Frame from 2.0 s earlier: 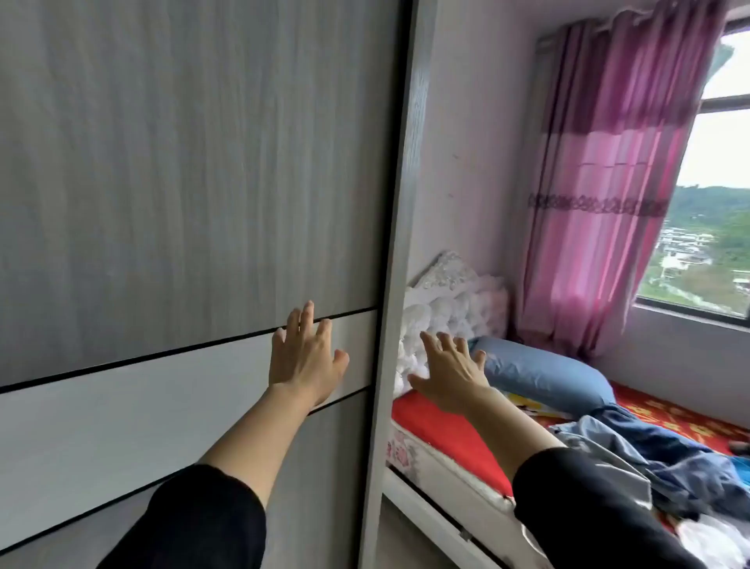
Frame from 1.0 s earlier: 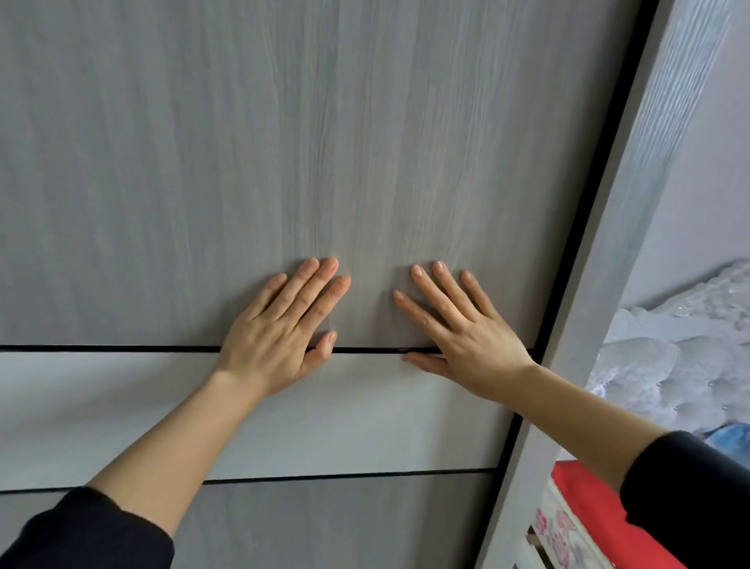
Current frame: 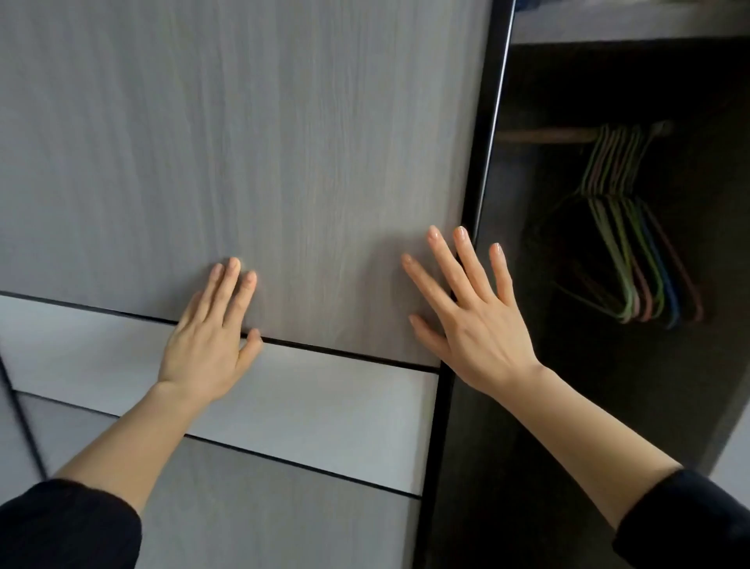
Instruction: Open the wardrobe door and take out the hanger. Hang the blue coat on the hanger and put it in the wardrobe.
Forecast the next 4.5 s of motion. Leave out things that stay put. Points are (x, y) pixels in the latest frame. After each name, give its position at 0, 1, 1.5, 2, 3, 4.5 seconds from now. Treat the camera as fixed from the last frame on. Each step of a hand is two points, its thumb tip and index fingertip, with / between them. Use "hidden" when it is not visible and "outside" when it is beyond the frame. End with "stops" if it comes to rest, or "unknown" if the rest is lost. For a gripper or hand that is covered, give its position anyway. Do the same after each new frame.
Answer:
grey sliding wardrobe door: (229, 270) outside outside outside hidden hidden
green wire hanger: hidden hidden hidden hidden (560, 235) (625, 544)
left hand: (254, 328)/(241, 275) (154, 352)/(108, 297) (93, 342)/(36, 285) (90, 336)/(59, 275) (467, 170)/(473, 129) (569, 420)/(583, 410)
right hand: (419, 305)/(414, 249) (165, 266)/(150, 231) (94, 262)/(83, 224) (119, 260)/(106, 224) (557, 210)/(566, 189) (628, 496)/(636, 531)

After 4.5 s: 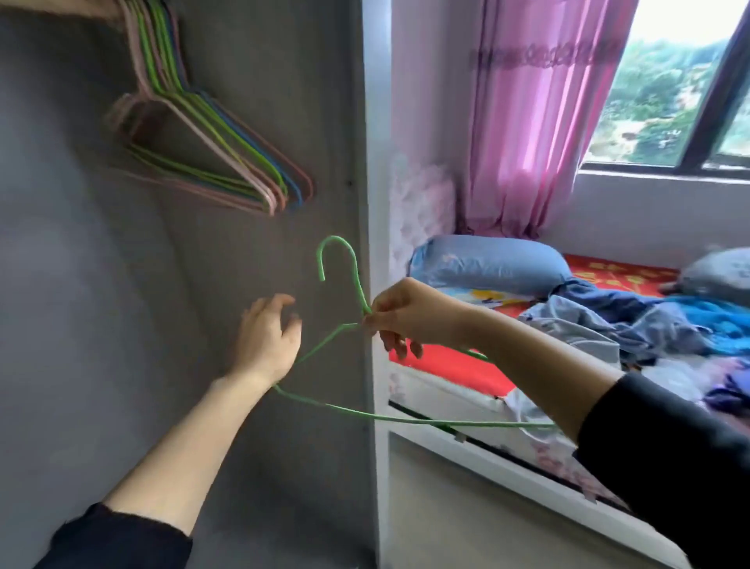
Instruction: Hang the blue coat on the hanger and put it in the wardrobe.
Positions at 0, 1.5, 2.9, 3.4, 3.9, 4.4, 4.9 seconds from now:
green wire hanger: (381, 352) outside outside outside outside outside outside
blue coat with navy striped sleeves: (727, 389) (727, 389) outside outside outside outside outside
left hand: (291, 315)/(291, 300) outside outside outside outside outside outside
right hand: (363, 325)/(380, 339) outside outside outside outside outside outside

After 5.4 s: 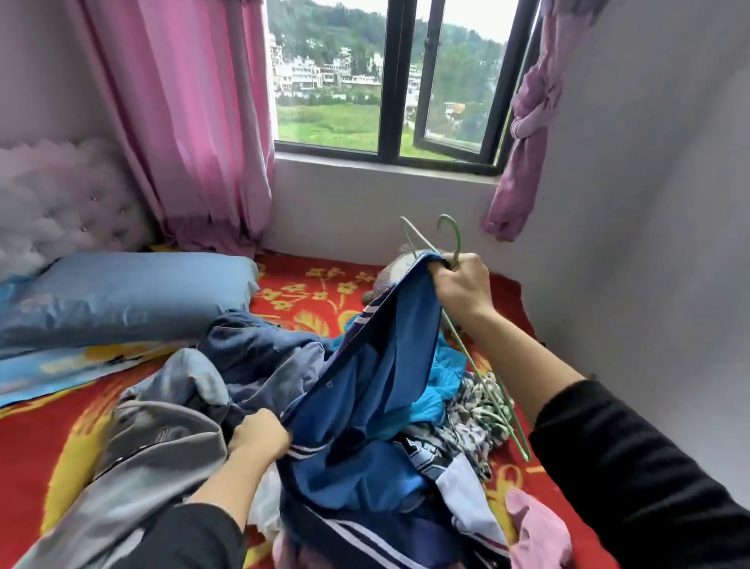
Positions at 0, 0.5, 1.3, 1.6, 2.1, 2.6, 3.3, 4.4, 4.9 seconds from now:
green wire hanger: (459, 307) (564, 239) (506, 345) (467, 375) (404, 400) (365, 407) (385, 464) (343, 376) (349, 363)
blue coat with navy striped sleeves: (369, 411) (385, 305) (367, 423) (349, 439) (349, 442) (325, 464) (322, 486) (327, 455) (325, 461)
left hand: (280, 437)/(269, 436) (323, 144)/(345, 141) (310, 313)/(307, 334) (313, 312)/(300, 333) (343, 318)/(309, 340) (304, 409)/(301, 409) (325, 416)/(300, 419) (277, 356)/(241, 373) (300, 371)/(269, 387)
right hand: (432, 261)/(440, 283) (572, 188)/(562, 201) (474, 311)/(476, 310) (456, 326)/(446, 331) (385, 387)/(379, 358) (347, 383)/(348, 383) (376, 430)/(340, 397) (476, 360)/(465, 346) (389, 370)/(390, 386)

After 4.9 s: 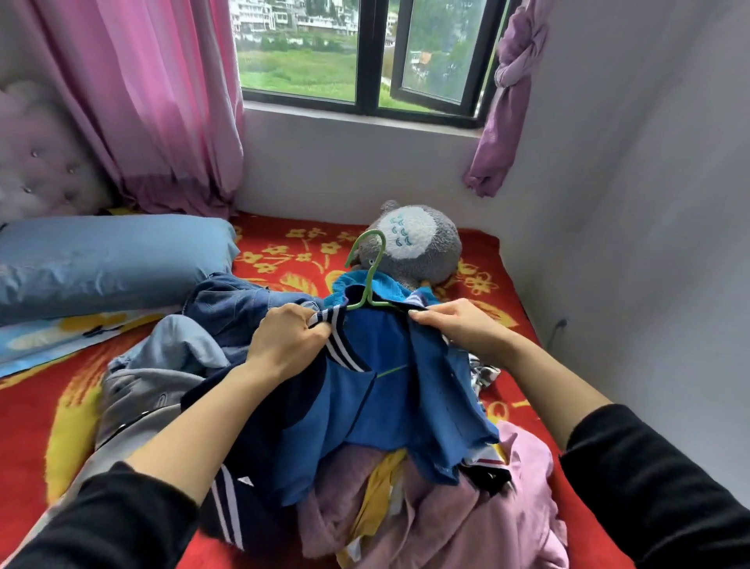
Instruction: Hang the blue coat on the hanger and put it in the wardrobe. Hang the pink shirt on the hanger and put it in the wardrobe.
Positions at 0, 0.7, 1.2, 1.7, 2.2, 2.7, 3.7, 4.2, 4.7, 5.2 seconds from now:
green wire hanger: (373, 311) (186, 53) hidden hidden hidden hidden hidden hidden hidden hidden
blue coat with navy striped sleeves: (352, 405) (284, 373) outside hidden hidden hidden hidden hidden hidden hidden
left hand: (324, 321)/(298, 338) (76, 131)/(72, 100) unknown
right hand: (412, 315)/(411, 331) (340, 86)/(379, 124) outside unknown

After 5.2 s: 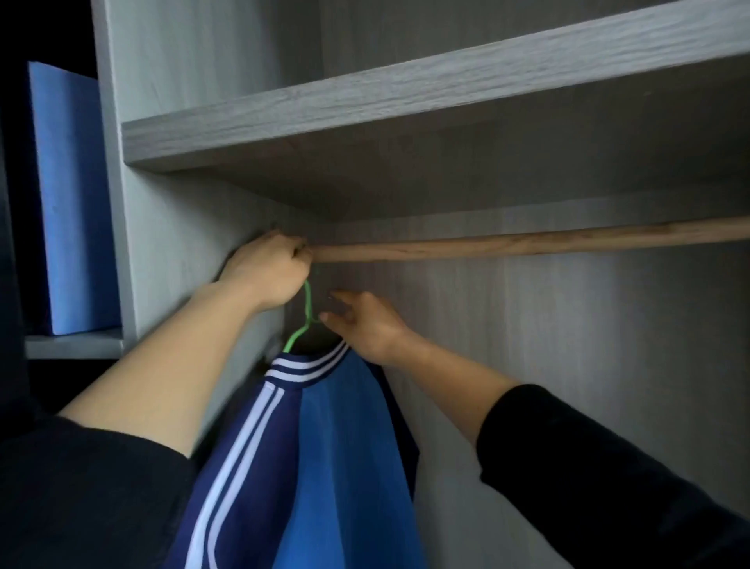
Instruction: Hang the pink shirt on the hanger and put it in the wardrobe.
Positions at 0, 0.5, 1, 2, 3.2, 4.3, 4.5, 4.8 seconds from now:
left hand: (306, 244)/(305, 241) (556, 238)/(545, 210) outside/(727, 215) outside unknown
right hand: (320, 312)/(328, 288) (644, 325)/(635, 308) outside outside unknown

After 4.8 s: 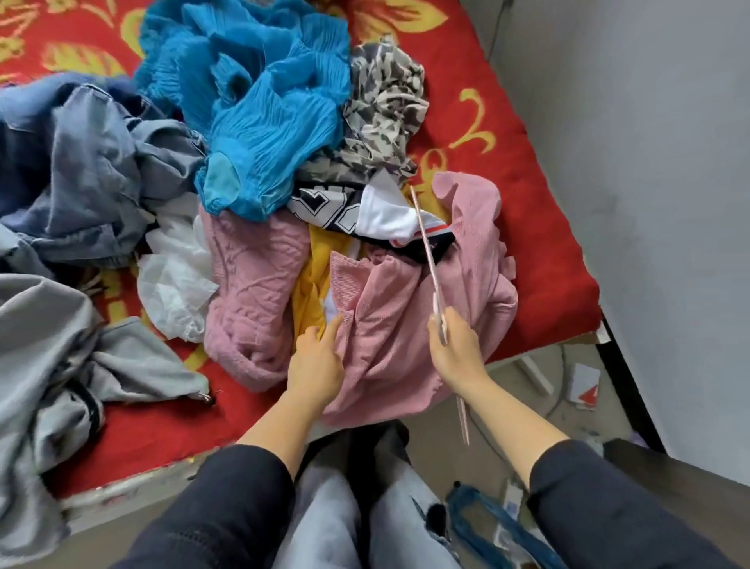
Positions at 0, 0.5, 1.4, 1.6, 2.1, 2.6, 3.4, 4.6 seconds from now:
pink wire hanger: (441, 311) (415, 317) (479, 34) outside hidden outside (382, 40) (434, 154)
pink button-up shirt: (416, 317) (410, 318) (415, 260) (392, 155) (268, 76) (298, 207) (313, 226) (318, 258)
left hand: (330, 351)/(336, 315) (343, 304)/(356, 298) outside unknown
right hand: (435, 316)/(437, 335) (375, 327)/(382, 360) (430, 131)/(439, 112) outside unknown

